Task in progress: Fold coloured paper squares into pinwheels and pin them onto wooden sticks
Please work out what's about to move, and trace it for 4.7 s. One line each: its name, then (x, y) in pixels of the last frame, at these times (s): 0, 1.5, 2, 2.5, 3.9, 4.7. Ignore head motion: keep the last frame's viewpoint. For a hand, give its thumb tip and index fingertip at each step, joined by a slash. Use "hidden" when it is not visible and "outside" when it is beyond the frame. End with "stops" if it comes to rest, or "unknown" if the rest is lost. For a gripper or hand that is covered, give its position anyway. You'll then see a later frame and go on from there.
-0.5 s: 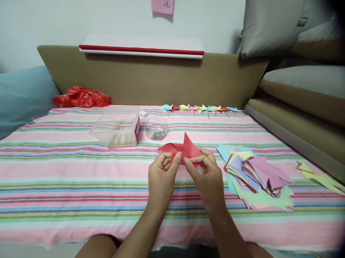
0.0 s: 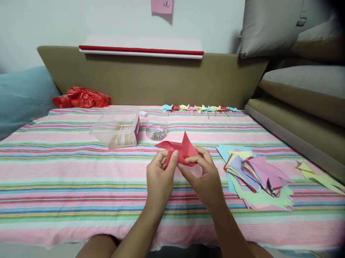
red paper pinwheel: (181, 152) (190, 164) (195, 152) (183, 154) stops
left hand: (179, 152)/(178, 158) (188, 162)/(184, 172) (196, 160)/(189, 156) (182, 152)/(181, 160) (185, 154)/(178, 165) (187, 154)/(178, 169)
right hand: (180, 164)/(183, 163) (189, 165)/(187, 159) (195, 152)/(191, 152) (188, 155)/(185, 152) (191, 159)/(191, 161) (191, 159)/(191, 156)

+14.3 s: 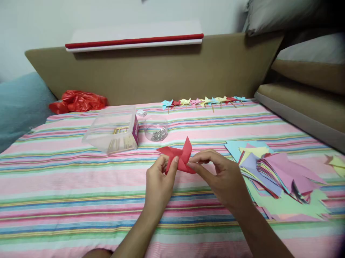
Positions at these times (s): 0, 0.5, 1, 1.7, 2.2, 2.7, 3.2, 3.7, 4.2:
red paper pinwheel: (181, 158) (182, 157) (182, 159) (184, 162) (186, 162) (186, 161) (187, 162) stops
left hand: (178, 158)/(171, 171) (181, 158)/(173, 171) (182, 162)/(177, 173) (183, 164)/(185, 167) (184, 164)/(185, 163) (183, 164)/(185, 166) (186, 167)/(185, 165) stops
right hand: (190, 163)/(190, 165) (187, 163)/(184, 164) (187, 163)/(185, 166) (188, 164)/(192, 163) (188, 164)/(183, 158) (188, 162)/(183, 157) (189, 162)/(186, 161) (189, 163)/(185, 164) (188, 163)/(186, 165)

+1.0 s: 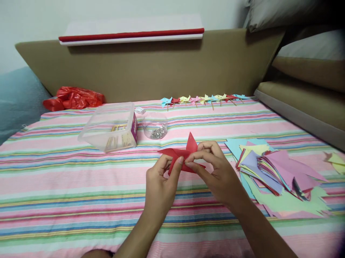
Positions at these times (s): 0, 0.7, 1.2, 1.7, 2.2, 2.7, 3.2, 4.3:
red paper pinwheel: (183, 156) (186, 160) (187, 160) (188, 159) (189, 160) (188, 161) (189, 162) (190, 164)
left hand: (183, 159)/(178, 172) (184, 162)/(186, 165) (185, 162)/(186, 160) (184, 161)/(186, 163) (187, 165)/(186, 163) stops
right hand: (188, 160)/(186, 164) (190, 162)/(194, 161) (189, 161)/(184, 155) (190, 160)/(185, 155) (191, 160)/(187, 158) (190, 161)/(186, 162) stops

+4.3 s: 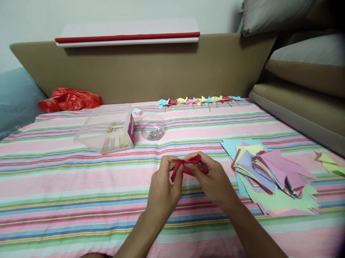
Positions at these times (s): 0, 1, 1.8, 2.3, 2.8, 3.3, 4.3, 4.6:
red paper pinwheel: (185, 165) (188, 173) (189, 169) (202, 148) (214, 144) (211, 144) (227, 147) (221, 181)
wooden stick: hidden hidden hidden hidden hidden hidden (193, 144) (184, 141)
left hand: (183, 167)/(181, 164) (176, 172)/(189, 167) (177, 172)/(190, 169) (119, 136)/(118, 130) (125, 135)/(120, 135) unknown
right hand: (187, 161)/(184, 163) (197, 167)/(193, 165) (204, 174)/(190, 172) (200, 148)/(200, 152) (212, 140)/(210, 143) (211, 141)/(208, 144) (227, 149)/(229, 149) (232, 175)/(229, 181)

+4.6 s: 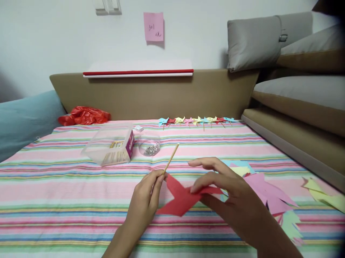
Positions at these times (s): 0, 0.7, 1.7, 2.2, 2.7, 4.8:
red paper pinwheel: (186, 196) (189, 176) (192, 179) (194, 174) (160, 138) (151, 119)
wooden stick: (170, 161) (189, 166) (177, 179) (173, 177) (161, 164) (154, 126)
left hand: (162, 178)/(169, 178) (168, 186)/(177, 195) (166, 187)/(177, 190) (159, 183)/(169, 182) (163, 175)/(169, 179) unknown
right hand: (195, 193)/(192, 197) (198, 174)/(195, 174) (198, 175)/(198, 175) (198, 174)/(200, 172) (192, 161)/(189, 159) (154, 133)/(156, 131)

